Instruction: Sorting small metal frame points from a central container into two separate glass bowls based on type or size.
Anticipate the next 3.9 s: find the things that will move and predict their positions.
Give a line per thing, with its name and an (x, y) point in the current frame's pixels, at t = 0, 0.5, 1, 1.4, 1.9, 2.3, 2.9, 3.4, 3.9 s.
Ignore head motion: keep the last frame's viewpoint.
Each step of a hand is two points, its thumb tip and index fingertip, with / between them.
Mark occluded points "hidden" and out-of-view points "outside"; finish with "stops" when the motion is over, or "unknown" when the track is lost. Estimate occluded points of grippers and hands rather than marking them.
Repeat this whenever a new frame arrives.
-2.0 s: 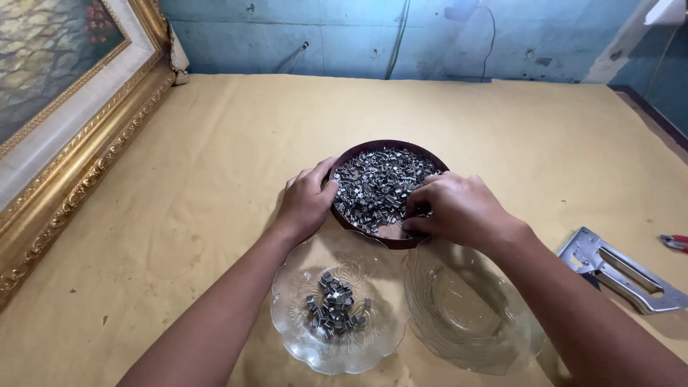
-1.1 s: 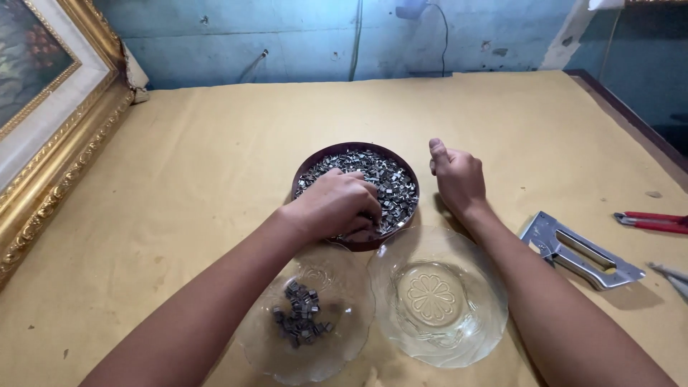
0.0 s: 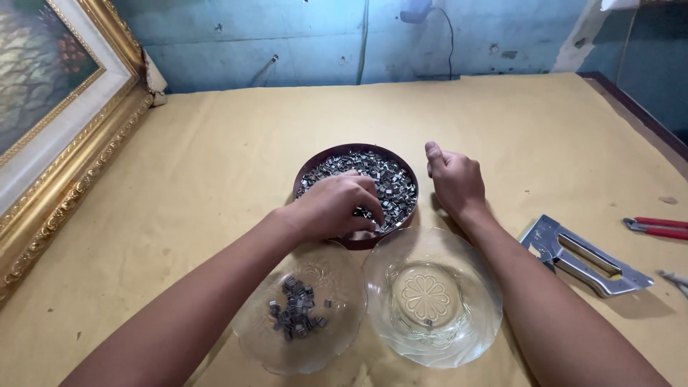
left hand: (373, 229)/(376, 224) (388, 230)/(396, 224) (375, 219)/(378, 213) (362, 200)/(369, 201) (366, 209)/(380, 205) (363, 209)/(375, 216) (370, 220)/(374, 211) (339, 205)/(341, 199) (350, 207)/(364, 197)

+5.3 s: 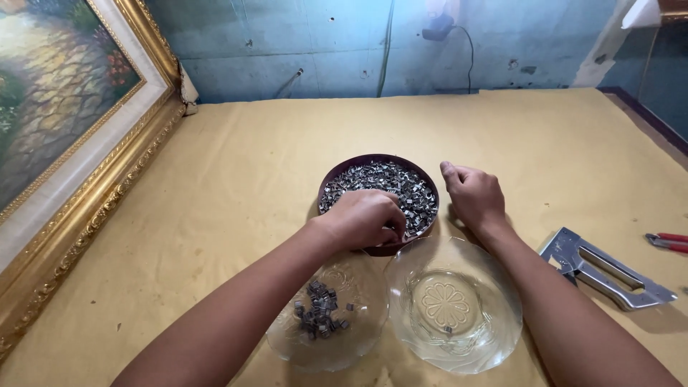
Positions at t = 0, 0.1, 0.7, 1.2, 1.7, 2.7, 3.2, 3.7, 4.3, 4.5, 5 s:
left hand: (394, 237)/(397, 237) (390, 226)/(392, 227) (383, 227)/(389, 227) (364, 215)/(369, 214) (376, 218)/(375, 216) (363, 220)/(361, 215) (370, 212)/(373, 213) (376, 219)/(372, 217) (377, 222)/(370, 217) (378, 222)/(372, 219) (413, 242)/(414, 240)

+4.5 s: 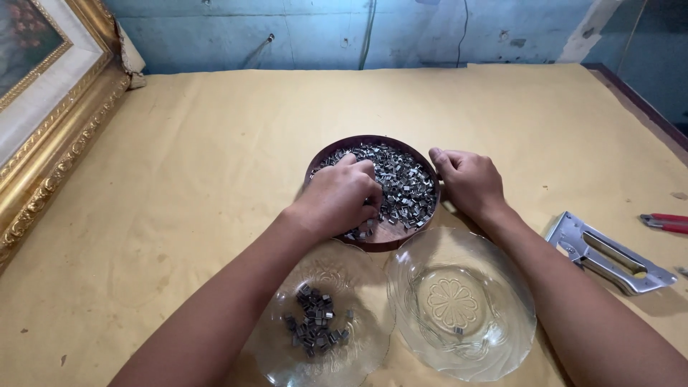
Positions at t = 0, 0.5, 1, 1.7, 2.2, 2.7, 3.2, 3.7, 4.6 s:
small metal frame point: hidden (430, 245) (487, 326) stops
left hand: (372, 215)/(366, 212) (423, 242)/(424, 240) (353, 203)/(348, 198) (357, 210)/(363, 209) (358, 221)/(363, 223) (357, 221)/(365, 224) (365, 219)/(357, 214) (362, 214)/(353, 213) (387, 184)/(386, 183)

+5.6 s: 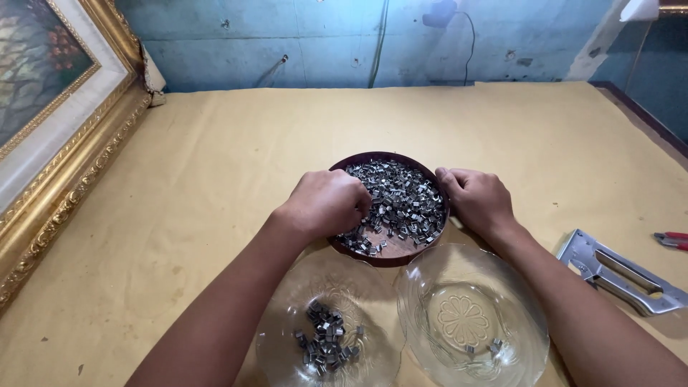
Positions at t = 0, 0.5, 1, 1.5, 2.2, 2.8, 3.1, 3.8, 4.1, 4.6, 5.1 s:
left hand: (356, 216)/(361, 217) (356, 215)/(361, 215) (359, 224)/(367, 223) (379, 214)/(375, 209) (368, 199)/(371, 193) (352, 218)/(359, 216) (360, 224)/(363, 219) (349, 215)/(353, 216) (345, 224)/(345, 220) (348, 223)/(355, 222) (348, 215)/(354, 215)

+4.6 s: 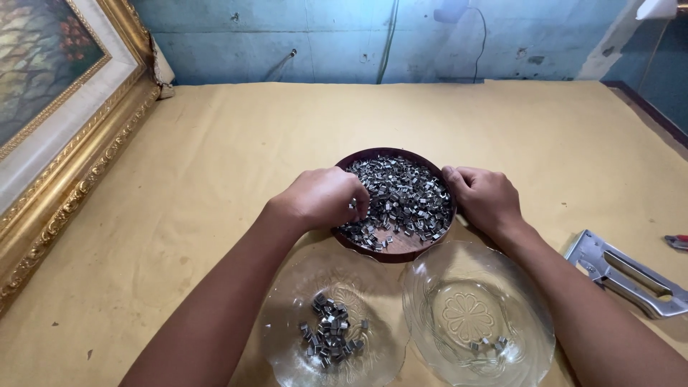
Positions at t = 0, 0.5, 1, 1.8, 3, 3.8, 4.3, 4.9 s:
left hand: (354, 218)/(362, 217) (355, 210)/(360, 210) (358, 213)/(362, 211) (437, 253)/(448, 239) (370, 205)/(372, 198) (358, 220)/(366, 215) (363, 222)/(358, 219) (367, 222)/(363, 219)

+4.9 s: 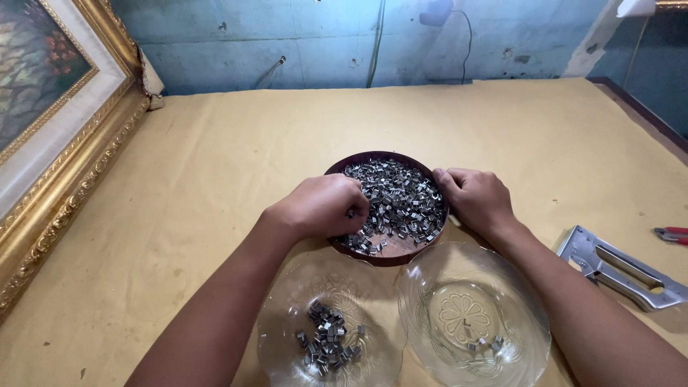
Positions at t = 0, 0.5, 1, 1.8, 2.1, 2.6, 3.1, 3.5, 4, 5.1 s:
small metal frame point: hidden (428, 237) (498, 352) stops
small metal frame point: hidden hidden hidden hidden hidden hidden hidden hidden (385, 218) (474, 349)
left hand: (360, 225)/(355, 222) (427, 237)/(435, 236) (352, 210)/(355, 206) (350, 216)/(355, 213) (342, 220)/(345, 218) (347, 227)/(352, 226) (350, 230)/(353, 228) (361, 229)/(361, 229) (380, 221)/(382, 219) (359, 236)/(364, 232)

